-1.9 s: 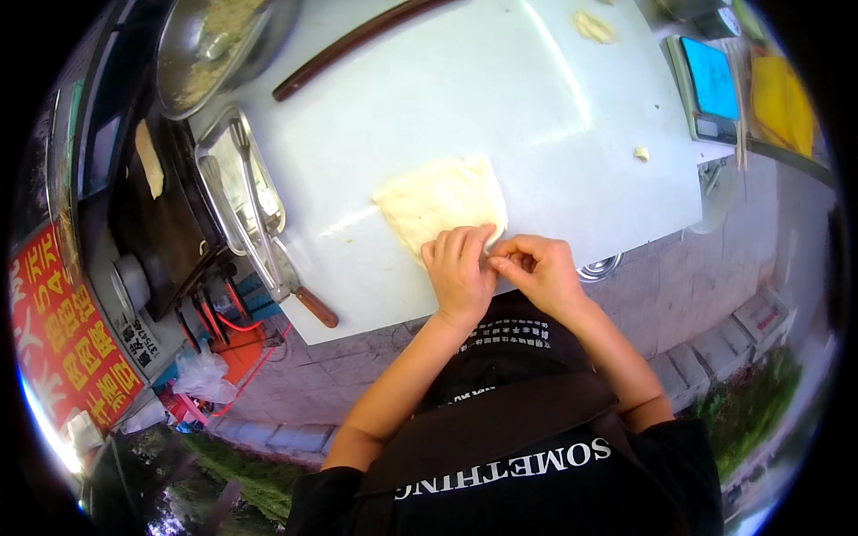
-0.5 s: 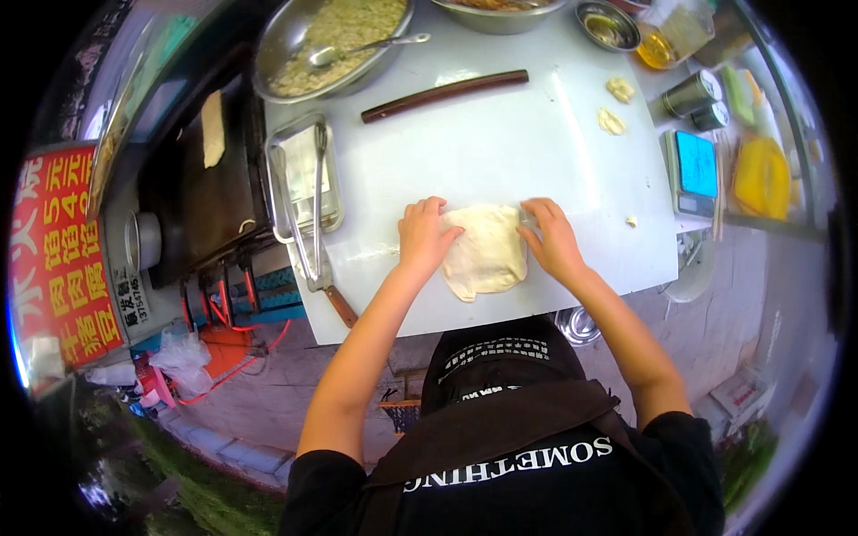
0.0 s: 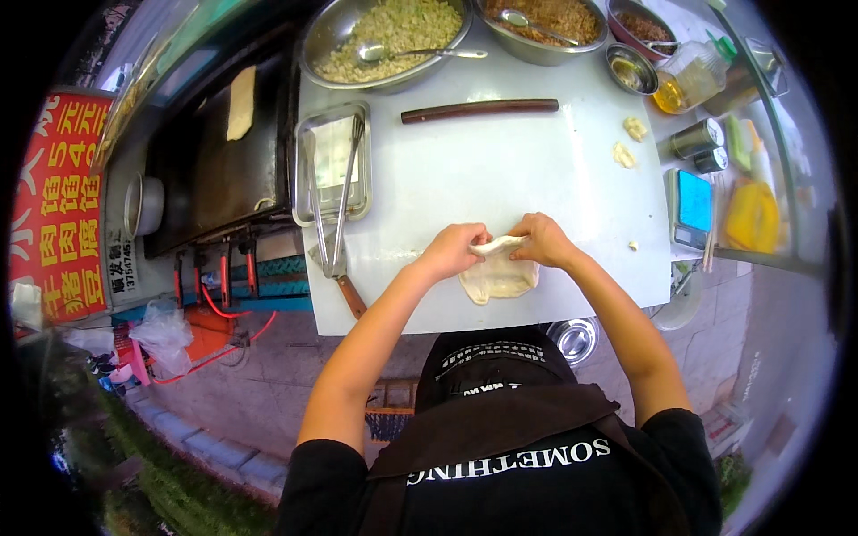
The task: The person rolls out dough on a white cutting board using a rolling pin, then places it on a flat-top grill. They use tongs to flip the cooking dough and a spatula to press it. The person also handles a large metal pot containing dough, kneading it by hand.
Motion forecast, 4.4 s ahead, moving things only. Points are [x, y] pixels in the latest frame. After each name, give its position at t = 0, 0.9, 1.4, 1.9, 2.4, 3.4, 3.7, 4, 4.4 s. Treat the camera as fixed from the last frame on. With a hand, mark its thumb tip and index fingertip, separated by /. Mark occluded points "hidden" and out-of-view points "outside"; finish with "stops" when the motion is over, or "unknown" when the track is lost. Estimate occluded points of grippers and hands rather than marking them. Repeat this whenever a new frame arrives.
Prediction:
folded raw dough parcel: [499, 269] [510, 243] [511, 246] [509, 236] [509, 236] [509, 236] [509, 236] [509, 236] [509, 225]
dark wooden rolling pin: [480, 107] [480, 107] [480, 107] [482, 138] [509, 202] [511, 138] [508, 131] [500, 137] [483, 89]
left hand: [484, 255]/[478, 244] [490, 268]/[490, 246] [491, 218]/[474, 207] [465, 196]/[453, 182] [480, 213]/[457, 183] [473, 152]/[454, 123] [474, 142]/[455, 117] [472, 141]/[457, 120] [476, 178]/[468, 168]
right hand: [513, 253]/[511, 233] [546, 250]/[550, 220] [513, 208]/[521, 153] [520, 153]/[505, 135] [533, 209]/[545, 171] [512, 159]/[528, 119] [511, 139]/[526, 105] [512, 143]/[531, 108] [513, 165]/[524, 150]

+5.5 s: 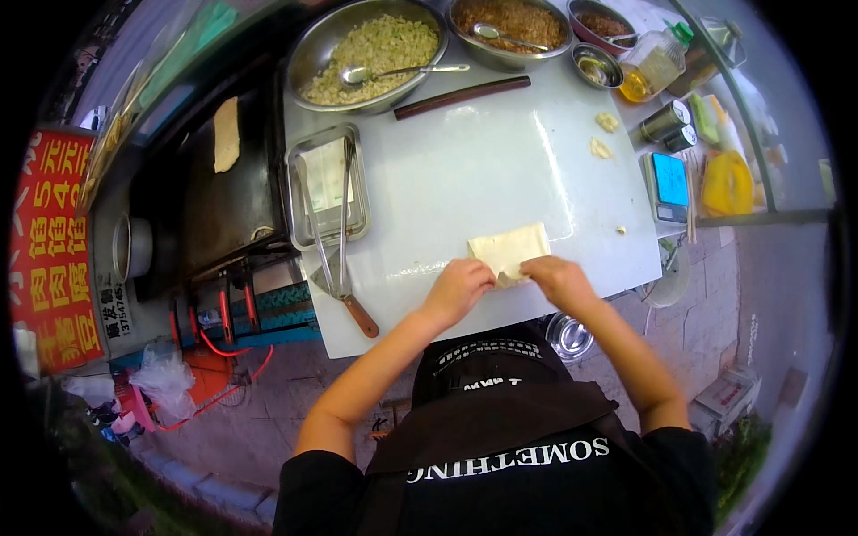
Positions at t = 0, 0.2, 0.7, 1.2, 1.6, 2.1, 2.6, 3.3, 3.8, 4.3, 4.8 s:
tall steel seasoning shaker: [665, 121] [665, 121] [665, 121] [665, 121] [665, 121] [665, 121] [665, 121] [662, 125] [520, 197] [545, 208] [488, 198]
small dough scrap: hidden hidden hidden [566, 289] [572, 268] [580, 240] [586, 212] hidden hidden hidden hidden
left hand: [488, 286]/[490, 279] [492, 315]/[496, 300] [500, 306]/[534, 246] [521, 307]/[536, 260] [482, 294]/[483, 287] [497, 306]/[500, 251] [516, 303]/[519, 258] [557, 278]/[560, 239] [463, 172]/[478, 163] [368, 284]/[387, 268] [315, 330]/[325, 318]
right hand: [533, 276]/[526, 268] [529, 292]/[519, 283] [520, 293]/[511, 289] [572, 294]/[569, 287] [527, 289]/[524, 269] [493, 295]/[486, 289] [574, 215]/[573, 202] [662, 123]/[669, 104] [505, 237]/[518, 204] [523, 232]/[553, 211] [533, 197]/[529, 172]

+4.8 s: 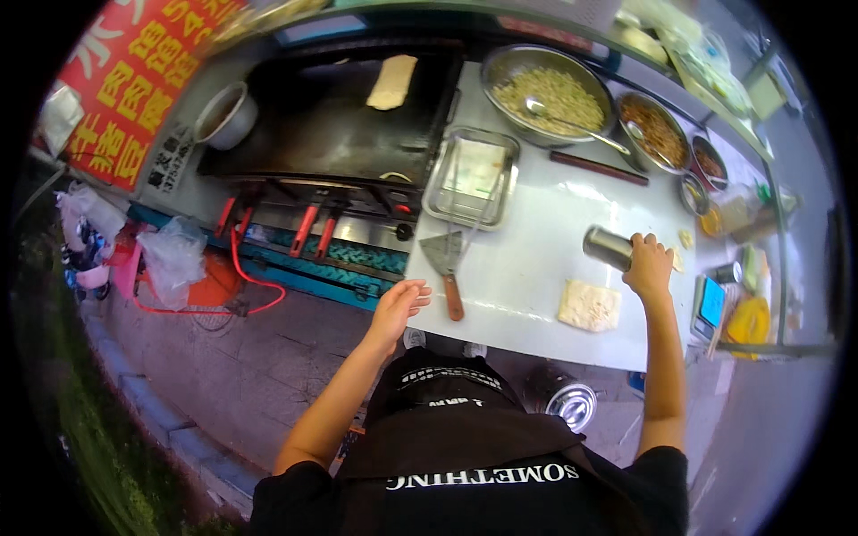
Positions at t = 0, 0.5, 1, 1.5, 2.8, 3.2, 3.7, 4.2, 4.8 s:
wooden-handled metal spatula: [448, 275] [448, 275] [460, 313] [428, 133] [448, 109] [403, 59] [528, 315] [525, 290] [525, 290]
long metal tongs: [464, 214] [464, 214] [464, 214] [464, 214] [464, 214] [464, 214] [464, 214] [480, 188] [365, 312]
pale rectangular flatbread: [391, 82] [391, 82] [400, 90] [386, 137] [409, 117] [359, 111] stops
red-handled grill drawer: [308, 220] [308, 220] [308, 220] [308, 220] [308, 220] [308, 220] [314, 212] [314, 211] [290, 256]
left hand: [415, 285]/[425, 280] [382, 122]/[380, 109] [413, 104]/[406, 85] [402, 160]/[392, 130] [429, 140]/[410, 108] [325, 111]/[305, 99] [307, 244]/[319, 248] [314, 235]/[324, 235] [299, 344]/[307, 339]
right hand: [631, 265]/[636, 246] [509, 317]/[527, 273] [475, 360]/[486, 345] [452, 157]/[457, 148] [465, 120]/[463, 110] [434, 69]/[435, 58] [520, 335]/[536, 330] [473, 241]/[508, 220] [411, 358]/[404, 358]

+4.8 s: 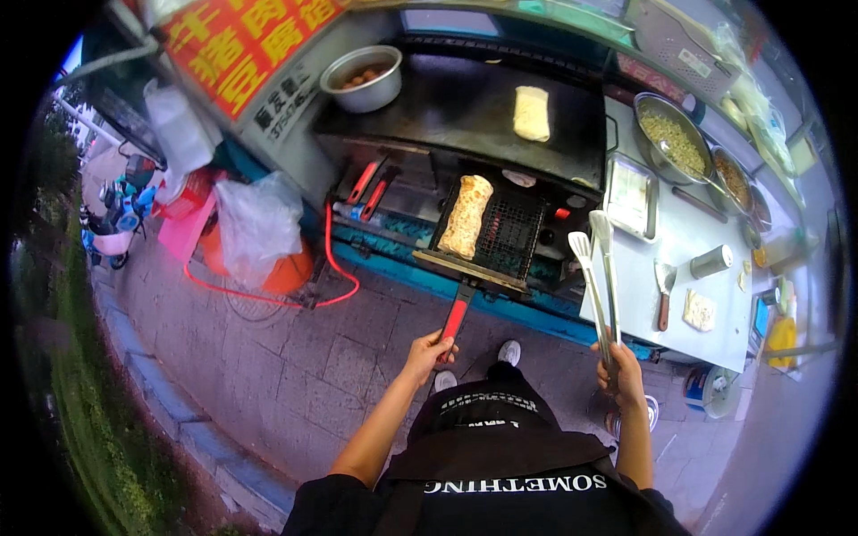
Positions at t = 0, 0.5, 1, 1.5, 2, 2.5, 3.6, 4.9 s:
long metal tongs: [599, 295] [535, 328] [512, 281] [504, 243] [506, 252] [501, 240] [488, 306] [575, 203]
red-handled grill drawer: [485, 234] [471, 264] [468, 268] [470, 266] [471, 270] [470, 267] [467, 274] [470, 263]
browned spotted flatbread: [465, 216] [465, 216] [465, 216] [465, 216] [465, 216] [465, 216] [446, 270] [444, 267]
lightly toasted flatbread: [519, 178] [519, 178] [519, 178] [502, 208] [493, 217] [503, 212] [512, 203] [512, 203]
left hand: [451, 337]/[456, 333] [434, 386]/[439, 377] [429, 402]/[434, 398] [432, 404]/[437, 400] [434, 400]/[440, 396] [436, 399]/[441, 389] [437, 402]/[442, 395] [426, 405]/[429, 398]
right hand: [617, 341]/[602, 343] [555, 356]/[548, 349] [518, 308]/[512, 306] [501, 263]/[504, 253] [521, 291]/[533, 261] [492, 278]/[529, 260] [528, 335]/[520, 328] [608, 233]/[600, 238]

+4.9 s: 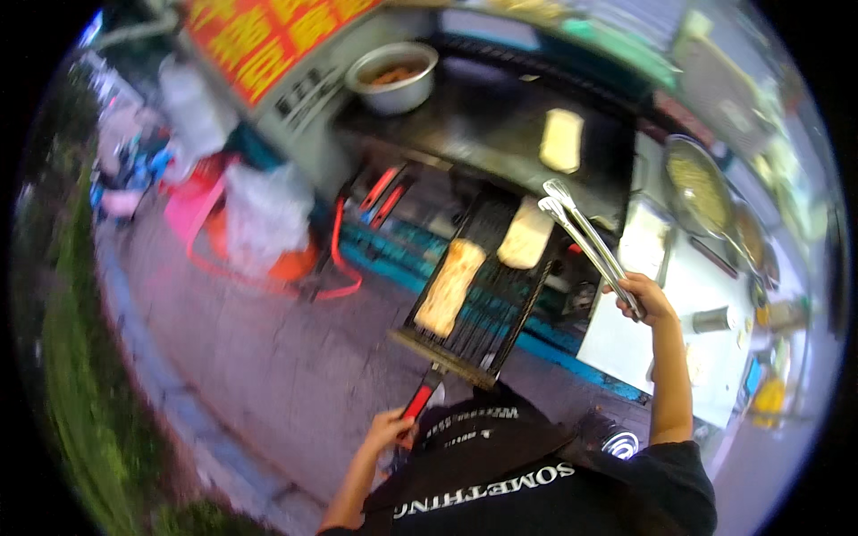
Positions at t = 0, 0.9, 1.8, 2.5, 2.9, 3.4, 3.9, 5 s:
long metal tongs: [593, 248] [499, 309] [522, 287] [445, 302] [541, 230] [601, 210] [563, 147] [517, 347]
pale rectangular flatbread: [562, 141] [562, 141] [562, 141] [562, 141] [562, 141] [562, 141] [558, 121] [497, 311]
red-handled grill drawer: [476, 291] [473, 302] [479, 307] [464, 315] [473, 305] [488, 286] [490, 283] [472, 302]
left hand: [413, 422]/[417, 415] [419, 417]/[421, 409] [421, 417]/[425, 408] [430, 417]/[434, 407] [427, 416]/[430, 410] [418, 422]/[419, 411] [417, 430]/[419, 418] [424, 421]/[429, 411]
right hand: [620, 281]/[610, 283] [531, 341]/[521, 329] [580, 304]/[558, 286] [477, 282]/[473, 281] [593, 279]/[590, 236] [621, 236]/[613, 242] [563, 154]/[561, 158] [522, 386]/[522, 368]

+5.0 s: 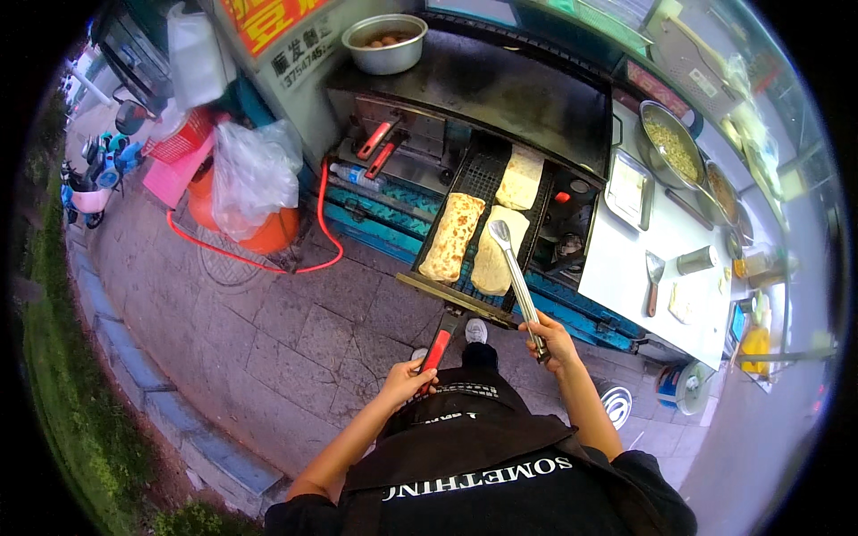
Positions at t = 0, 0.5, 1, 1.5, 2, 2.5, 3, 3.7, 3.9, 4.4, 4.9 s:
tall steel seasoning shaker: [696, 261] [696, 261] [696, 261] [696, 261] [696, 261] [696, 261] [696, 261] [696, 261] [698, 263] [698, 258] [730, 251]
wooden-handled metal spatula: [654, 281] [654, 281] [654, 281] [654, 281] [654, 281] [654, 281] [654, 281] [654, 281] [655, 282] [640, 262] [651, 258]
long metal tongs: [519, 288] [558, 322] [626, 205] stops
red-handled grill drawer: [480, 234] [485, 233] [517, 166] [518, 164] [512, 174] stops
left hand: [434, 372]/[436, 362] [433, 363]/[435, 353] [477, 228]/[478, 231] [491, 199]/[488, 202] [401, 272]/[398, 264] [353, 388]/[356, 391] [362, 353]/[363, 349] [600, 337]/[605, 325] [631, 327]/[650, 312] [628, 307]/[640, 287] [668, 314]/[677, 295]
right hand: [531, 322]/[527, 307] [580, 370]/[576, 349] [612, 243]/[639, 244] [674, 177]/[683, 147] [734, 239]/[752, 221] outside outside [727, 355]/[740, 329] [700, 286]/[716, 263] [705, 260]/[711, 241] [695, 297]/[709, 277]

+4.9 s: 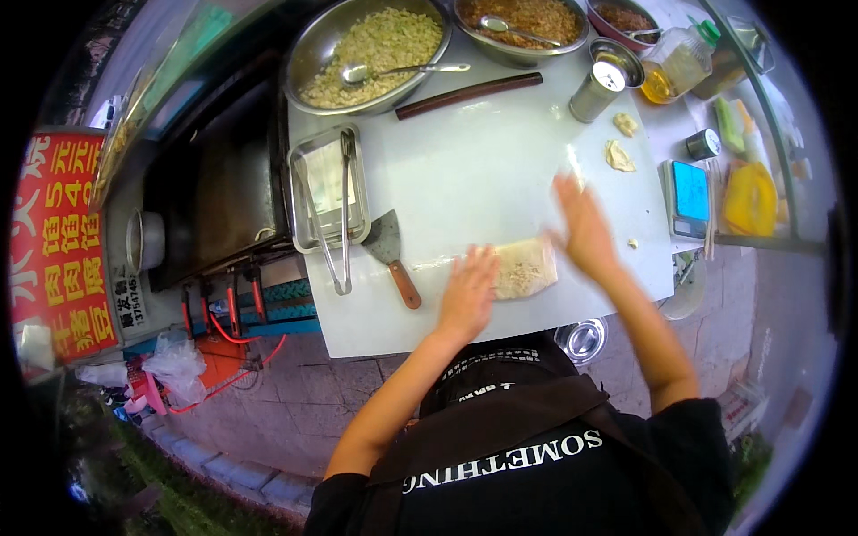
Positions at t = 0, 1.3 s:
left hand: [492, 293]/[495, 257] [488, 264]/[478, 231]
right hand: [546, 231]/[559, 181] [461, 314]/[476, 265]

